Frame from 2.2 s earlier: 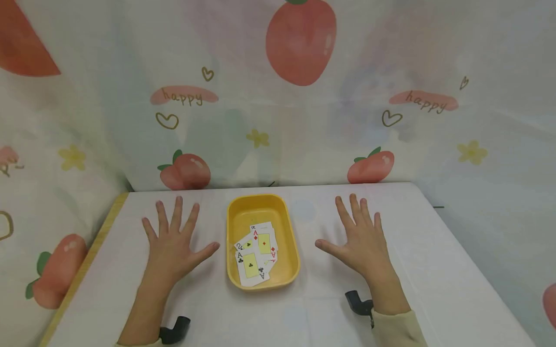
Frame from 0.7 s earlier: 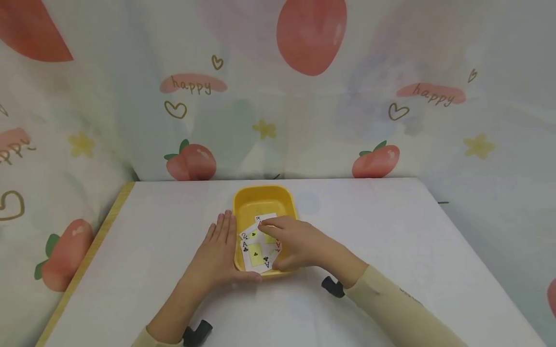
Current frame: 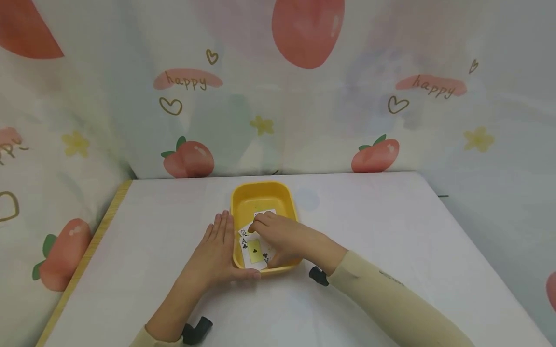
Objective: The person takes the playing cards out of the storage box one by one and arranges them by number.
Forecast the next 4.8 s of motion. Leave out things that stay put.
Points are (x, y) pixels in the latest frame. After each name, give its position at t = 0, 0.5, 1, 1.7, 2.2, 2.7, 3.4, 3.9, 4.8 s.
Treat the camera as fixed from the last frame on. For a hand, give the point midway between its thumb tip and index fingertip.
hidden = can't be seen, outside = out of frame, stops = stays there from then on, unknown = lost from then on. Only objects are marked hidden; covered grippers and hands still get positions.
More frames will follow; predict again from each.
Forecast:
ace of clubs playing card: (255, 252) (254, 252) (255, 253) (257, 249) (271, 234) (294, 218) (313, 211) stops
right hand: (267, 249) (263, 253) (262, 256) (262, 251) (277, 236) (300, 218) (318, 211) (325, 208) (320, 208)

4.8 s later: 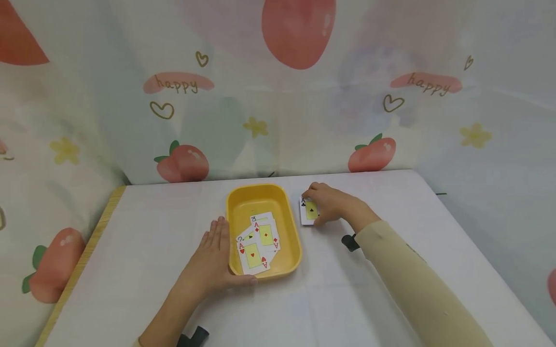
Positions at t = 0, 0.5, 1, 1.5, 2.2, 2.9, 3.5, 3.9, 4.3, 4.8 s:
ace of hearts playing card: (253, 255) (253, 255) (253, 255) (253, 255) (253, 255) (253, 255) (252, 254) (252, 253) (252, 252) (255, 243)
right hand: (317, 210) (317, 213) (313, 210) (295, 219) (274, 235) (264, 250) (262, 256) (263, 255) (263, 253) (265, 245)

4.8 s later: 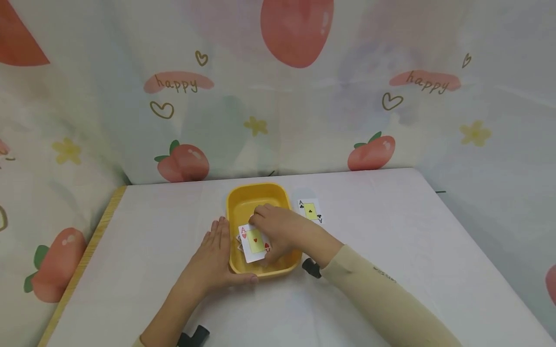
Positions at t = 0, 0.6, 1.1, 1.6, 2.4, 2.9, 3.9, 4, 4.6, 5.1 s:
ace of hearts playing card: (255, 241) (266, 230) (277, 219) (291, 214) (318, 209) (331, 208) stops
right hand: (266, 243) (280, 230) (292, 217) (306, 213) (331, 207) (344, 206) (346, 210) (346, 209) (345, 209) (330, 206)

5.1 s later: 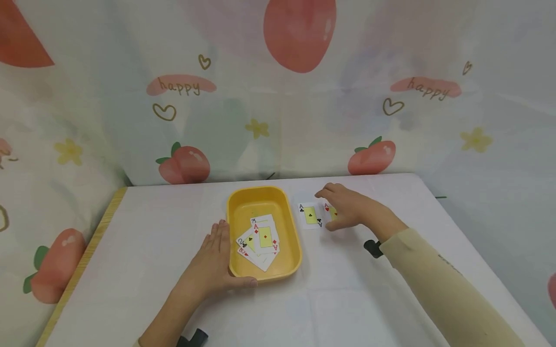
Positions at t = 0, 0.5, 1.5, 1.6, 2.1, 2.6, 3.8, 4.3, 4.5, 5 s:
ace of diamonds playing card: (265, 237) (265, 237) (265, 237) (265, 237) (265, 237) (265, 236) (264, 235) (263, 235) (263, 234) (265, 223)
right hand: (331, 210) (311, 214) (282, 226) (280, 226) (275, 232) (273, 238) (271, 234) (271, 235) (270, 235) (273, 225)

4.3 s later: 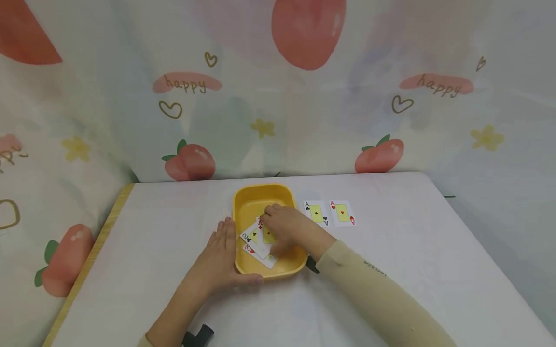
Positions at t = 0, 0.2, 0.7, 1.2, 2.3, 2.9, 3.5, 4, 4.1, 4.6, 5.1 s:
ace of diamonds playing card: (269, 234) (269, 234) (271, 223) (295, 215) (355, 208) (368, 213) stops
right hand: (276, 234) (276, 234) (279, 224) (302, 215) (361, 209) (374, 214) (376, 211) (373, 208) (367, 209) (322, 213) (286, 230)

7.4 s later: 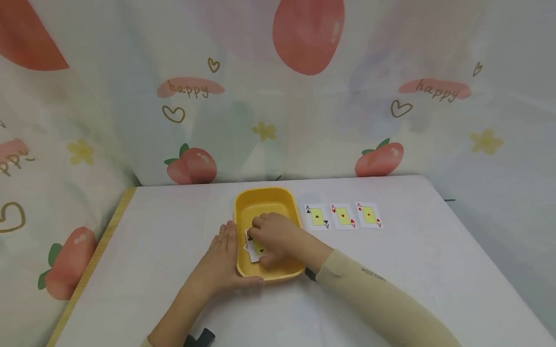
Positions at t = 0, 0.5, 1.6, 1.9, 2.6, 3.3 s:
two of spades playing card: (261, 246) (271, 233) (313, 225) (322, 231) (323, 235) (324, 237)
right hand: (265, 247) (277, 235) (316, 227) (326, 234) (327, 238) (341, 232)

